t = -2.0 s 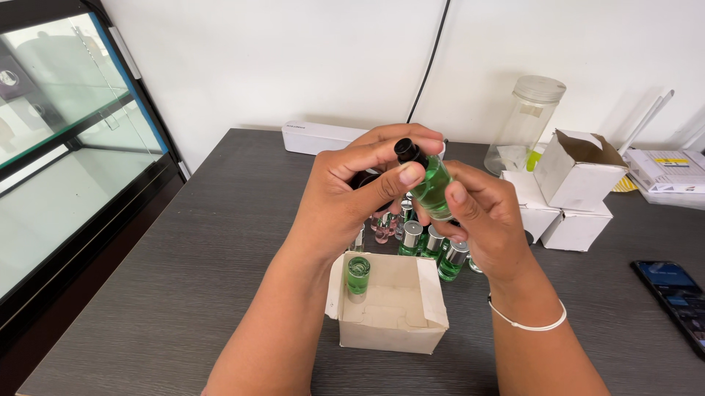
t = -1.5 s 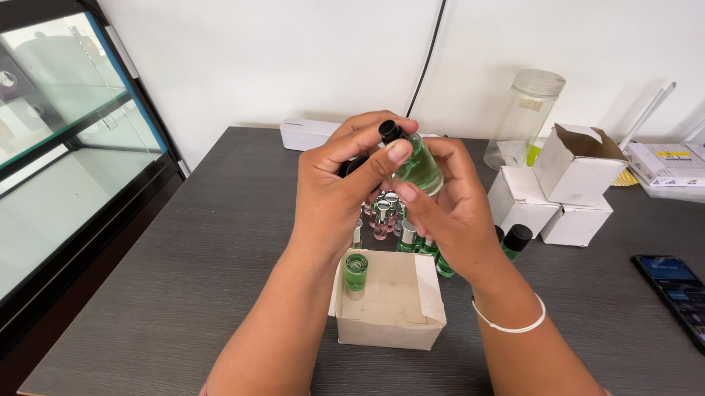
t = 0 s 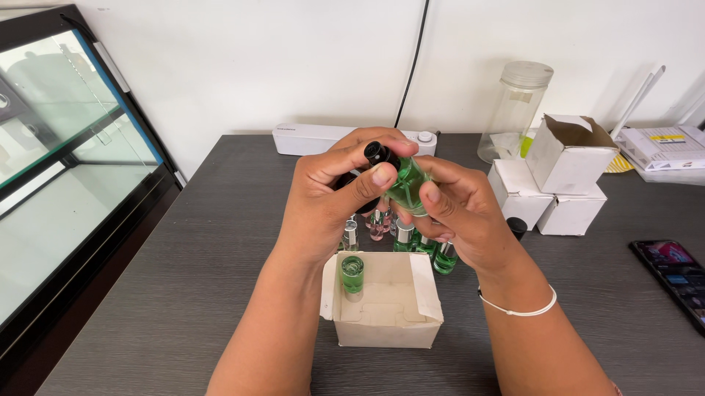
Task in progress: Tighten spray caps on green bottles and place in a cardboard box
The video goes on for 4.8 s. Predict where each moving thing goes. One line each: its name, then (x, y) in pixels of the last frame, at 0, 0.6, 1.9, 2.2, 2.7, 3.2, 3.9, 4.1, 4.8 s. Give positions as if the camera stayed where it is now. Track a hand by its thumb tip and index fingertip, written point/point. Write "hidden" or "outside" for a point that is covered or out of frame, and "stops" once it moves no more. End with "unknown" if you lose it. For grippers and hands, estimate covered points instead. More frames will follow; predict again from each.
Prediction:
green glass spray bottle: (403, 181) (403, 175) (403, 164) (406, 167) (405, 167) (397, 163) (403, 169) (403, 168) (395, 158)
left hand: (391, 168)/(408, 156) (389, 157)/(402, 142) (379, 140)/(365, 187) (383, 146)/(402, 157) (385, 151)/(401, 154) (375, 144)/(388, 130) (384, 153)/(401, 137) (384, 152)/(401, 141) (367, 137)/(393, 130)
right hand: (425, 189)/(386, 176) (426, 172)/(390, 140) (399, 188)/(419, 148) (407, 189)/(419, 151) (411, 187)/(414, 152) (382, 183)/(408, 143) (411, 190)/(405, 143) (414, 186)/(400, 146) (393, 180)/(411, 140)

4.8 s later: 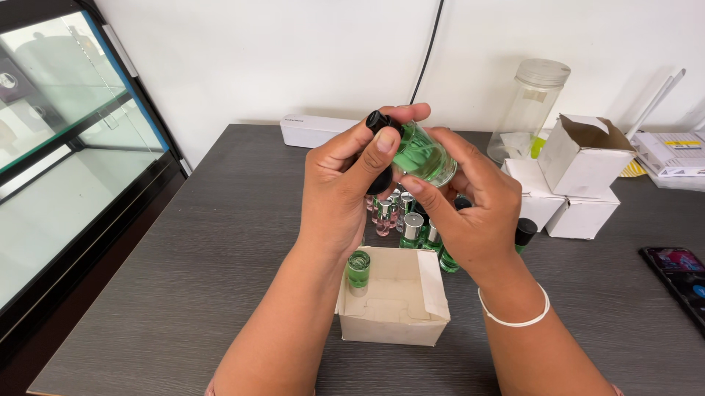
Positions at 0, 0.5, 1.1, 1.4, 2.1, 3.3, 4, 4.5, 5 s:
green glass spray bottle: (415, 153) (421, 159) (413, 157) (420, 164) (425, 166) (423, 174) (404, 147) (407, 148) (412, 149)
left hand: (391, 130)/(416, 124) (396, 139)/(421, 137) (391, 132)/(410, 126) (401, 144)/(418, 132) (405, 147)/(425, 137) (404, 156)/(424, 146) (382, 121)/(405, 117) (382, 121)/(405, 119) (385, 124)/(410, 124)
right hand: (411, 176)/(431, 135) (430, 183)/(420, 158) (393, 182)/(422, 130) (402, 182)/(429, 135) (409, 192)/(424, 140) (419, 201)/(411, 153) (402, 177)/(418, 144) (406, 176)/(420, 135) (423, 177)/(420, 136)

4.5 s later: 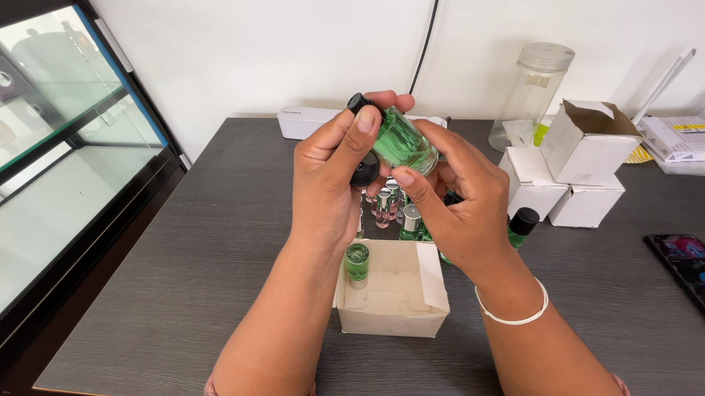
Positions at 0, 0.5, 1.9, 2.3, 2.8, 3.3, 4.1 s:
left hand: (371, 112)/(396, 109) (374, 116)/(402, 115) (370, 110)/(394, 103) (358, 104)/(384, 101) (368, 110)/(395, 106) (365, 117)/(395, 109) (371, 117)/(395, 115)
right hand: (399, 169)/(414, 126) (416, 170)/(414, 127) (406, 166)/(410, 125) (391, 172)/(413, 123) (410, 170)/(420, 125) (419, 172)/(415, 130) (425, 164)/(406, 132)

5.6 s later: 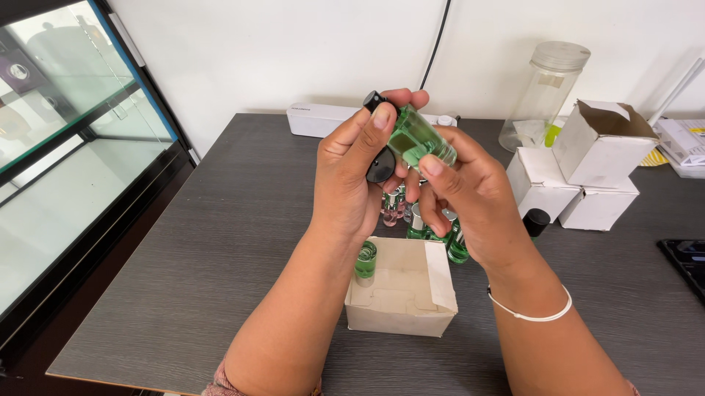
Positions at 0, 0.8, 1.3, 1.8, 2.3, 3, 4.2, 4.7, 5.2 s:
green glass spray bottle: (415, 137) (392, 134) (397, 137) (398, 137) (392, 144) (402, 144) (395, 176) (379, 176) (371, 173)
black bottle cap: (380, 165) (363, 163) (365, 169) (367, 170) (363, 172) (372, 166) (333, 122) (357, 137) (358, 132)
left hand: (387, 110)/(410, 108) (379, 104)/(404, 95) (389, 109)/(413, 101) (390, 112)/(415, 102) (394, 113)/(418, 107) (398, 103)/(419, 109) (334, 92)/(354, 97) (400, 119)/(419, 107) (399, 128)/(424, 97)
right hand: (426, 161)/(408, 145) (405, 160)/(423, 121) (419, 159)/(431, 120) (425, 161)/(424, 123) (439, 158)/(412, 133) (402, 162)/(423, 121) (439, 162)/(415, 167) (426, 156)/(422, 168) (415, 158)/(413, 170)

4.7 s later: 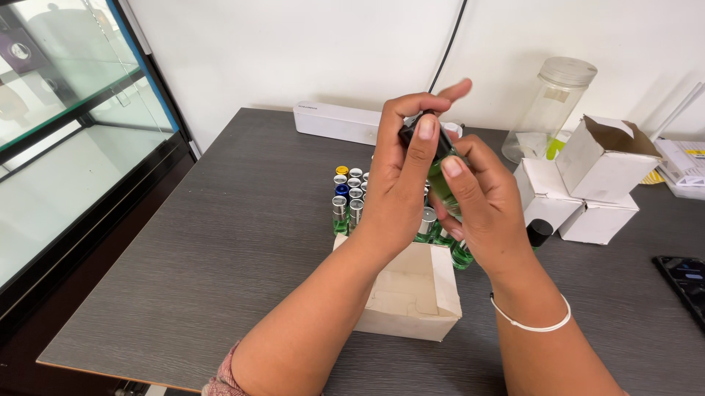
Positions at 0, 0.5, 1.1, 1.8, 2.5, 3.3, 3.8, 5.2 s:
green glass spray bottle: (443, 174) (438, 178) (438, 202) (368, 284) (362, 284) (369, 284) stops
black bottle cap: (425, 134) (421, 130) (386, 188) hidden hidden (380, 289) (380, 289) hidden
green glass bottle with black cap: (535, 235) (535, 235) (535, 235) (535, 235) (535, 235) (535, 235) (535, 235) (425, 195)
left hand: (431, 122)/(447, 112) (429, 131)/(451, 102) (229, 88)/(302, 51) (241, 92)/(316, 82) (292, 102)/(346, 112) (305, 108)/(353, 127) (322, 111)/(367, 136) (463, 164)/(472, 136)
right hand: (448, 161)/(440, 172) (437, 162)/(432, 174) (444, 222)/(462, 194) (372, 303)/(378, 270) (367, 296)/(370, 269) (456, 236)/(463, 218) (526, 273)/(552, 257) (440, 242)/(458, 208)

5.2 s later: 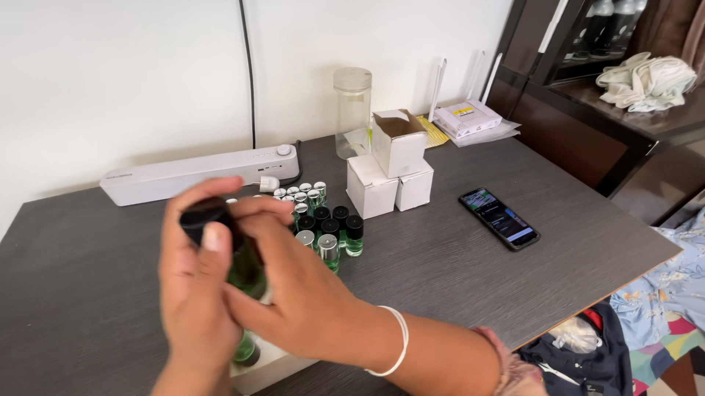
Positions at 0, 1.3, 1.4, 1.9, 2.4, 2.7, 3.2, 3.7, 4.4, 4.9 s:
green glass bottle with black cap: (229, 251) (237, 187) (237, 196) (230, 206) (228, 200) (235, 196) stops
left hand: (219, 229)/(236, 190) (186, 156)/(235, 135) (172, 161)/(228, 141) (159, 166)/(239, 150) (174, 167)/(244, 154) (187, 164)/(248, 152) (189, 169)/(242, 156) (223, 174)/(200, 152) (196, 175)/(232, 161) (205, 178)/(222, 151)
right hand: (257, 290)/(269, 247) (222, 212)/(211, 180) (222, 212)/(205, 172) (218, 221)/(184, 184) (216, 215)/(189, 192) (233, 211)/(222, 204) (219, 213)/(207, 210) (219, 209)/(208, 204) (229, 206)/(219, 193) (223, 206)/(213, 192)

